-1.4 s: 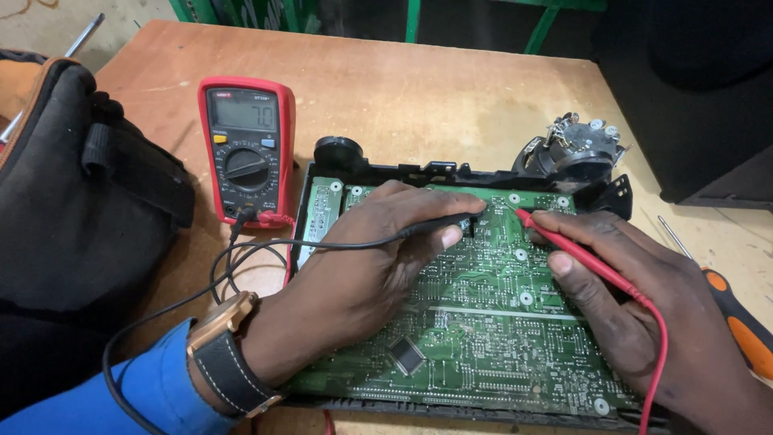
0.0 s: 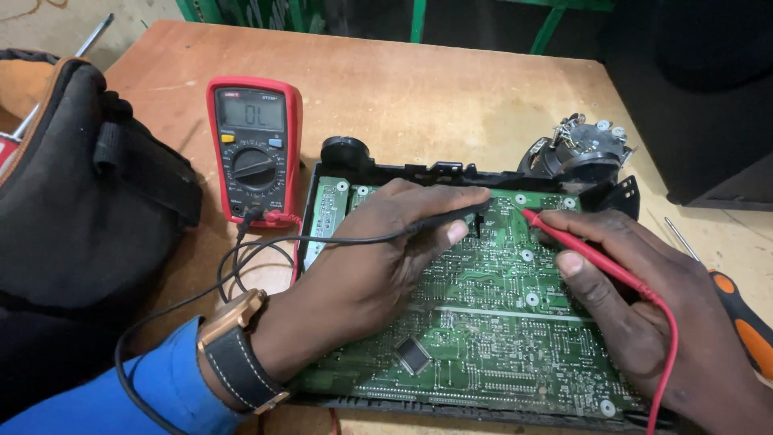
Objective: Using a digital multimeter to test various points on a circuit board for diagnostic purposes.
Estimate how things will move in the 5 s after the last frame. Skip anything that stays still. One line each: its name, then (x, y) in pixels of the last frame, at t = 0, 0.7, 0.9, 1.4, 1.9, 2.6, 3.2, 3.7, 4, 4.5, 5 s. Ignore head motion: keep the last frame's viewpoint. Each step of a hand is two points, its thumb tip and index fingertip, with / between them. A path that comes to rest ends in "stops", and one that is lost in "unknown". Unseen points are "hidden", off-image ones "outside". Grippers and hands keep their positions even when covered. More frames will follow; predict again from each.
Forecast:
red multimeter probe: (587, 253) (584, 254) (585, 254) (582, 256) (599, 247) (644, 301) (638, 292) (599, 315) (601, 315) (599, 320) (624, 288)
black multimeter probe: (444, 217) (440, 221) (440, 221) (439, 222) (448, 209) hidden hidden (473, 323) (479, 324) (482, 327) (461, 399)
left hand: (459, 229)/(485, 193) (457, 233)/(485, 197) (458, 232)/(486, 197) (460, 233)/(488, 198) (471, 225)/(493, 188) outside/(558, 383) outside/(543, 404) (480, 366)/(485, 329) (481, 374)/(488, 339) (474, 372)/(487, 343) (497, 413)/(491, 370)
right hand: (561, 260)/(544, 216) (561, 266)/(541, 215) (559, 267)/(541, 215) (552, 270)/(535, 216) (573, 256)/(553, 215) (576, 292)/(567, 289) (576, 285)/(571, 259) (553, 320)/(538, 285) (551, 323)/(538, 286) (549, 324)/(535, 292) (573, 306)/(552, 294)

